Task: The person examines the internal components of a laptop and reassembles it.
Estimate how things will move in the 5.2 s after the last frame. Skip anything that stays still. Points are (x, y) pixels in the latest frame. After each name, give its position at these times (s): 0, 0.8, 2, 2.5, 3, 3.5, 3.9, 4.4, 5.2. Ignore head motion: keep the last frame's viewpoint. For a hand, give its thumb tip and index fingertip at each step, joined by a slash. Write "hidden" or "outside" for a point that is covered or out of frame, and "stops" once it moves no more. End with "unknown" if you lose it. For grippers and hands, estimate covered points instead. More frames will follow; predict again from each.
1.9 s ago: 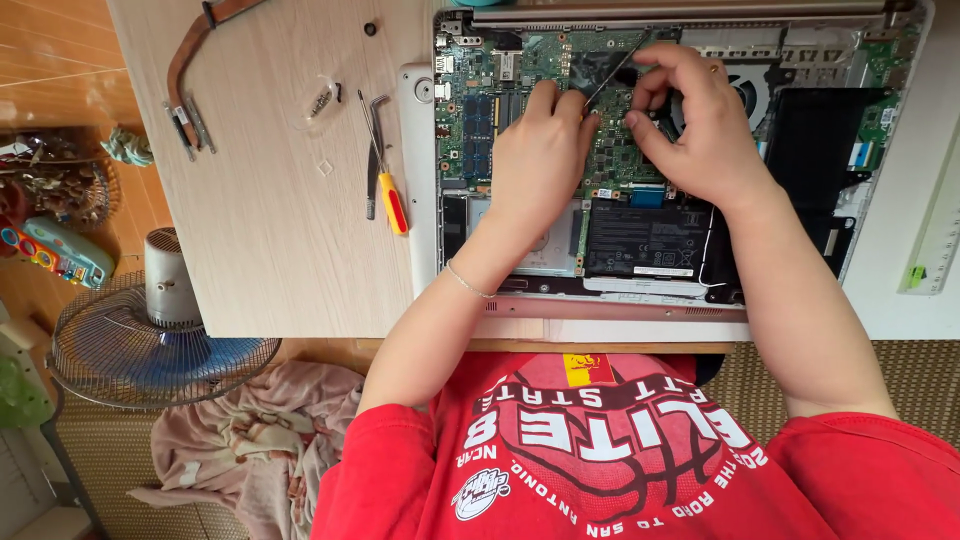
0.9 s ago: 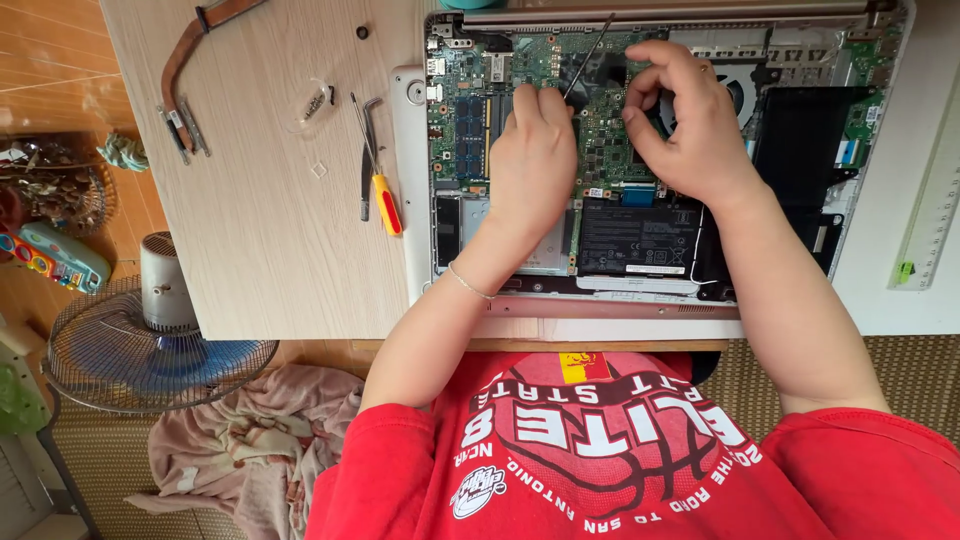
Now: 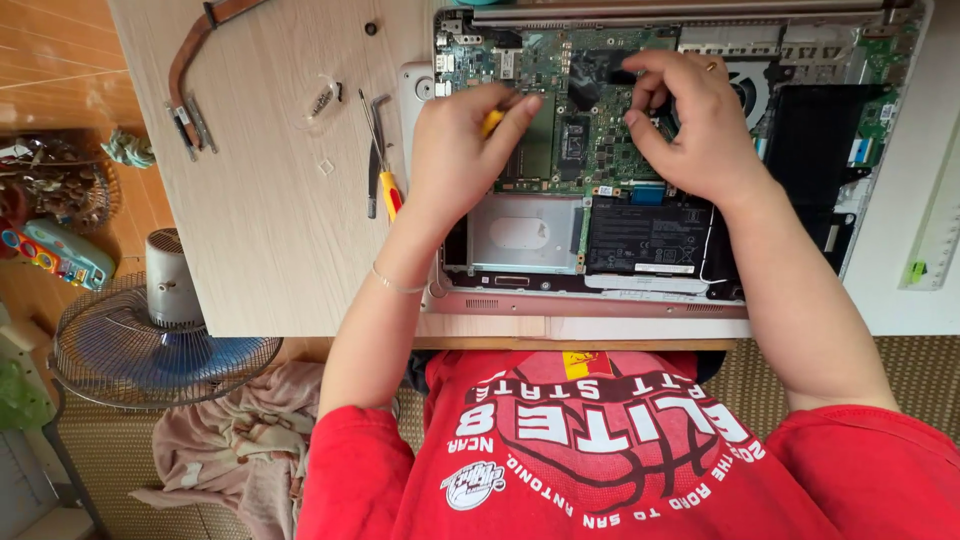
yellow-handled flat screwdriver with blue stripe: (502, 110) (575, 116) (567, 187) (600, 254) (298, 147) (352, 37) (354, 43) (409, 115) (502, 222)
left hand: (533, 105)/(519, 113) (562, 124)/(560, 114) (555, 205)/(550, 197) (580, 267)/(587, 252) (332, 133)/(328, 128) (378, 47)/(362, 38) (370, 43)/(366, 42) (433, 95)/(438, 82) (489, 256)/(493, 212)
right hand: (632, 118)/(632, 76) (621, 130)/(617, 99) (622, 137)/(596, 123) (620, 136)/(592, 130) (617, 142)/(596, 133) (619, 143)/(605, 130) (621, 142)/(605, 129) (618, 142)/(604, 126) (569, 186)/(568, 174)

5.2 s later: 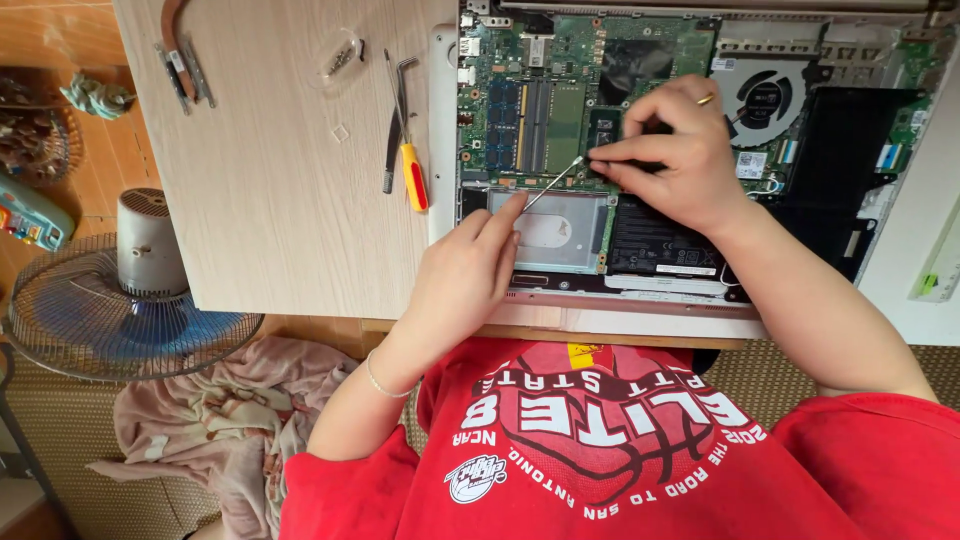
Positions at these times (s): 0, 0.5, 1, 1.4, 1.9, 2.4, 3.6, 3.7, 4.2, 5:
yellow-handled flat screwdriver with blue stripe: (530, 202) (500, 156) (537, 129) (544, 139) (528, 173) (569, 147) (584, 156) (568, 164) outside outside
small strip of black film: (594, 162) (594, 162) (594, 162) (594, 162) (594, 162) (606, 173) (616, 158) (606, 163) outside hidden
left hand: (513, 238)/(521, 191) (515, 157)/(500, 148) (520, 125)/(514, 122) (527, 132)/(517, 131) (522, 191)/(529, 175) (560, 158)/(548, 154) (606, 169)/(600, 160) (582, 175)/(579, 165) outside outside
right hand: (598, 169)/(599, 156) (607, 178)/(613, 169) (608, 180)/(615, 172) (611, 180)/(615, 173) (612, 182)/(622, 175) (624, 186)/(632, 180) (656, 188)/(632, 159) (645, 162)/(647, 94) (657, 133)/(669, 65) (659, 130)/(651, 101)

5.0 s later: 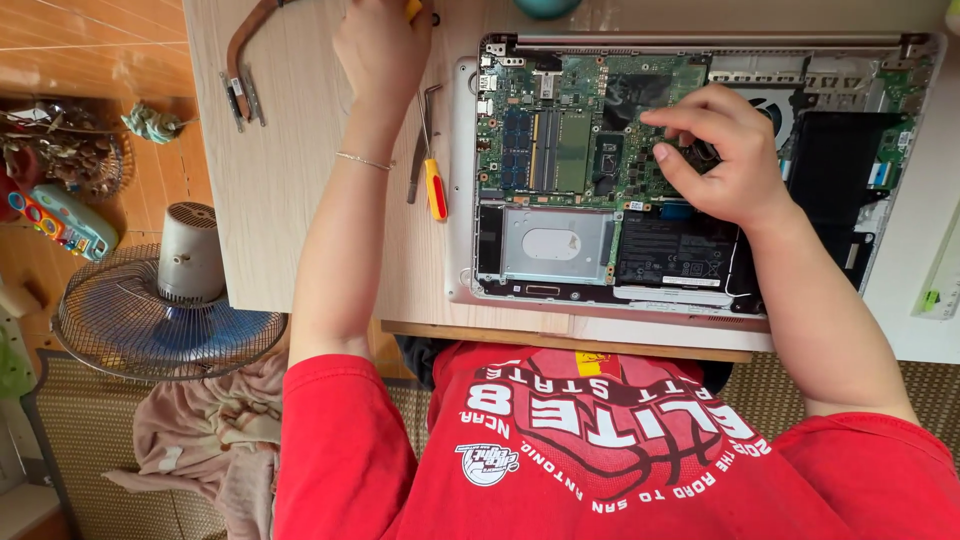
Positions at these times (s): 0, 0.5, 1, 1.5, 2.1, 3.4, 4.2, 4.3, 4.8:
yellow-handled flat screwdriver with blue stripe: (413, 8) (410, 2) outside outside (401, 7) (558, 193) (550, 197) (549, 199) (542, 193)
left hand: (418, 5)/(403, 3) outside/(405, 6) outside outside (416, 15)/outside (524, 209)/(550, 191) (527, 224)/(552, 193) (527, 228)/(550, 199) (522, 217)/(534, 192)
right hand: (659, 147)/(651, 121) (653, 149)/(643, 128) (651, 155)/(639, 139) (652, 160)/(640, 142) (624, 185)/(620, 170) (623, 193)/(625, 185) (632, 194)/(633, 186) (632, 192)/(634, 184) (626, 180)/(625, 170)

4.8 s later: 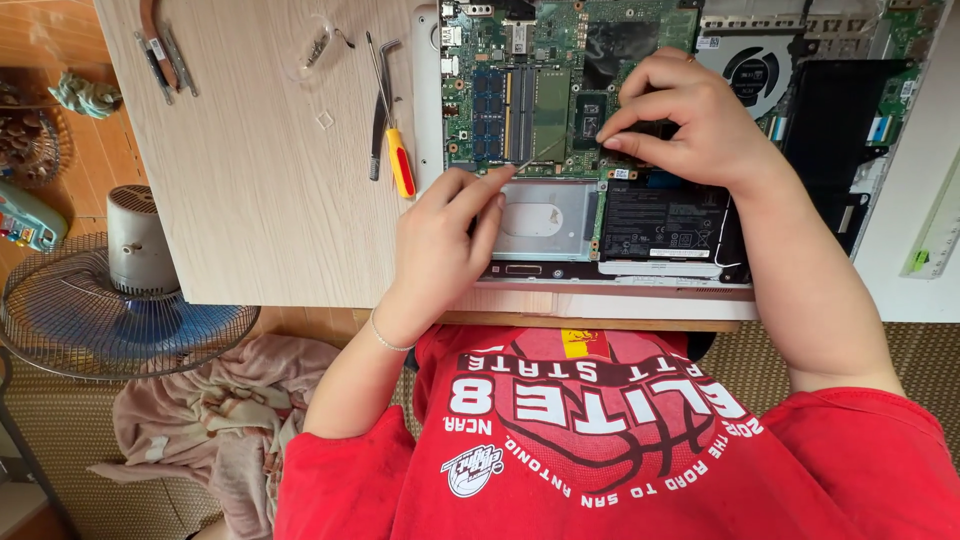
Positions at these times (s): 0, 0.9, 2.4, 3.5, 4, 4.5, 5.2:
yellow-handled flat screwdriver with blue stripe: (518, 170) (508, 186) (603, 130) outside hidden hidden (539, 171)
left hand: (497, 197)/(509, 169) (496, 210)/(505, 180) (598, 144)/(597, 129) outside unknown
right hand: (611, 148)/(610, 137) (604, 157)/(594, 140) (690, 52)/(675, 40) (721, 32)/(717, 23) (713, 36)/(706, 33) (684, 72)/(672, 62) (635, 131)/(641, 124)

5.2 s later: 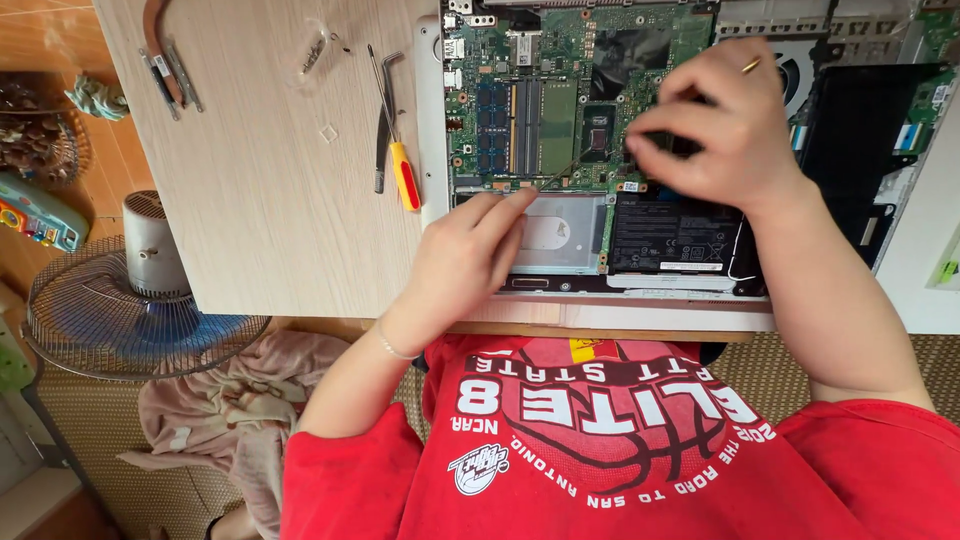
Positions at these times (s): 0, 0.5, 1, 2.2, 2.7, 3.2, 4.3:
yellow-handled flat screwdriver with blue stripe: (537, 189) (559, 201) (566, 196) (561, 212) (586, 208) stops
left hand: (516, 224)/(530, 189) (543, 258)/(556, 193) (561, 248)/(569, 182) (552, 254)/(575, 188) (582, 248)/(587, 177) (587, 242)/(588, 172) (591, 238)/(586, 167)
right hand: (639, 144)/(644, 138) (626, 138)/(634, 128) (627, 141)/(618, 133) (620, 160)/(636, 138) (628, 137)/(627, 132) (632, 131)/(626, 126) (635, 122)/(624, 117)

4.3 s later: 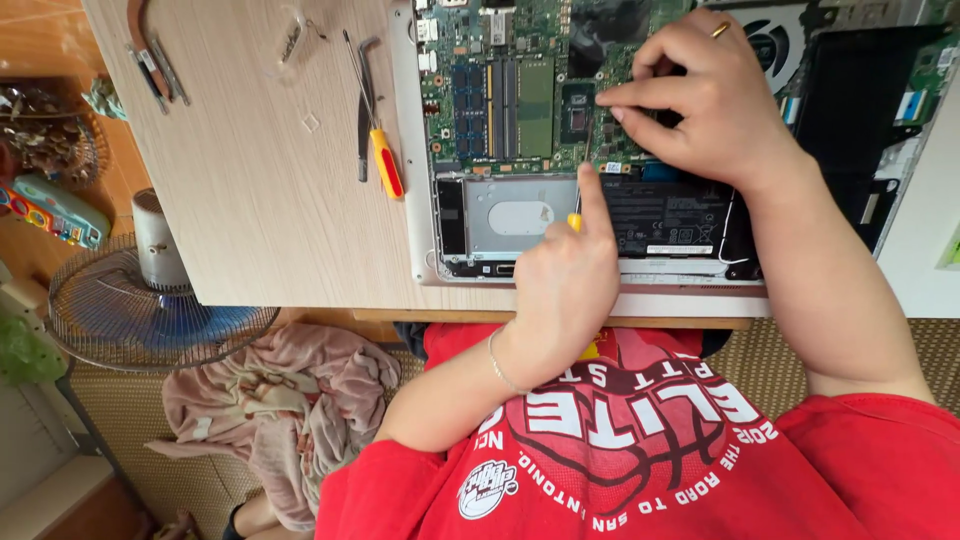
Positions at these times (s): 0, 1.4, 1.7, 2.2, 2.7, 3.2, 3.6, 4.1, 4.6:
yellow-handled flat screwdriver with blue stripe: (579, 201) (448, 188) (374, 158) (332, 204) (343, 175) (343, 174) (342, 186) stops
left hand: (584, 235)/(577, 162) (446, 228)/(449, 174) (392, 221)/(389, 167) (340, 212)/(326, 178) (354, 198)/(338, 161) (361, 210)/(347, 174) (657, 281)/(648, 187) (632, 209)/(607, 100) (608, 298)/(612, 192)
right hand: (628, 114)/(616, 108) (610, 147)/(599, 130) (594, 172)/(578, 138) (599, 167)/(607, 157) (577, 200)/(572, 105) (603, 176)/(655, 170) (704, 183)/(574, 169) (790, 267)/(663, 166) (659, 255)/(674, 154)

